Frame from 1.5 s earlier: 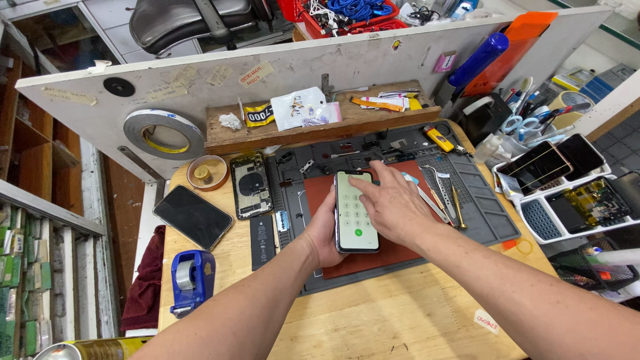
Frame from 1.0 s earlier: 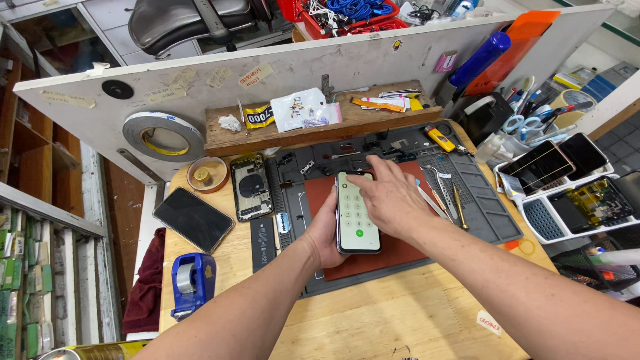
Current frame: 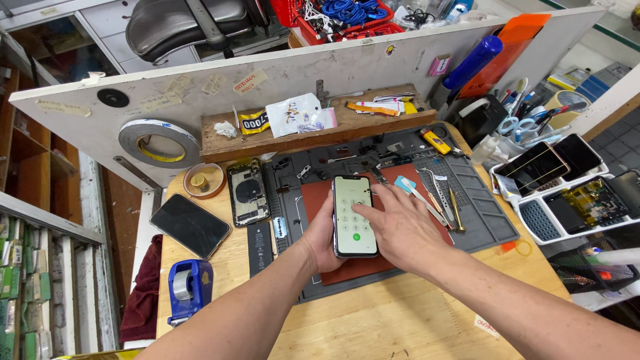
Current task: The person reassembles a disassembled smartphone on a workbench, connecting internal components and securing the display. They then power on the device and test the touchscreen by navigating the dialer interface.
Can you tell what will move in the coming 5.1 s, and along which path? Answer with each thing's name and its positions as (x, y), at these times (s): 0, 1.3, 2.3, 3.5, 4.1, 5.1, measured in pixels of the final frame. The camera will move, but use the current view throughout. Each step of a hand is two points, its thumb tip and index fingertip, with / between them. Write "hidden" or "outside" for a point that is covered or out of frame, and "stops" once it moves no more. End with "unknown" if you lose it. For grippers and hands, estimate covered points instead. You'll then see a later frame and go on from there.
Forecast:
left hand: (331, 185)/(368, 201) (326, 185)/(366, 200) (329, 189)/(365, 198) (354, 204)/(369, 206) (361, 219)/(368, 213) (346, 207)/(365, 211)
right hand: (377, 224)/(355, 203) (387, 258)/(359, 238) (368, 211)/(349, 193) (379, 202)/(368, 178) (385, 202)/(371, 180) (349, 230)/(354, 194)

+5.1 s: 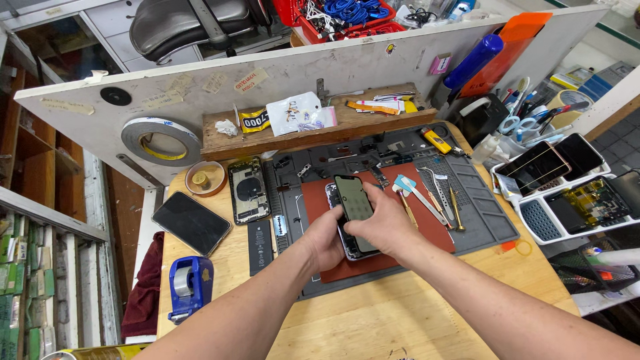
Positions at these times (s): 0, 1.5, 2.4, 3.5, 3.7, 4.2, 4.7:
right hand: (349, 229)/(355, 193) (383, 224)/(377, 206) (373, 240)/(374, 192) (366, 213)/(346, 198) (364, 204)/(347, 187) (369, 232)/(353, 222) (368, 219)/(349, 203)

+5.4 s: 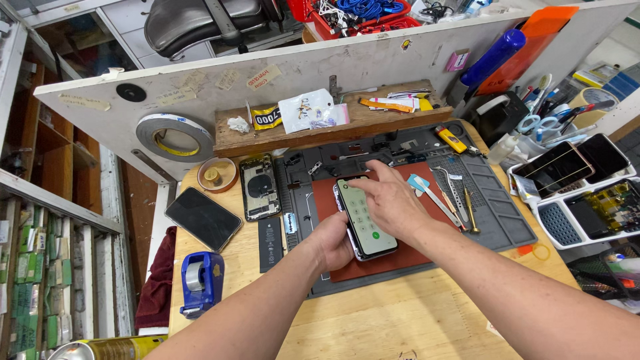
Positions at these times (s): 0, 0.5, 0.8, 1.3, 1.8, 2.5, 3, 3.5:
right hand: (370, 196)/(353, 184) (389, 197)/(372, 187) (375, 218)/(356, 208) (398, 249)/(377, 233) (400, 220)/(380, 210) (371, 196)/(353, 188) (367, 196)/(349, 188) (370, 202)/(352, 194)

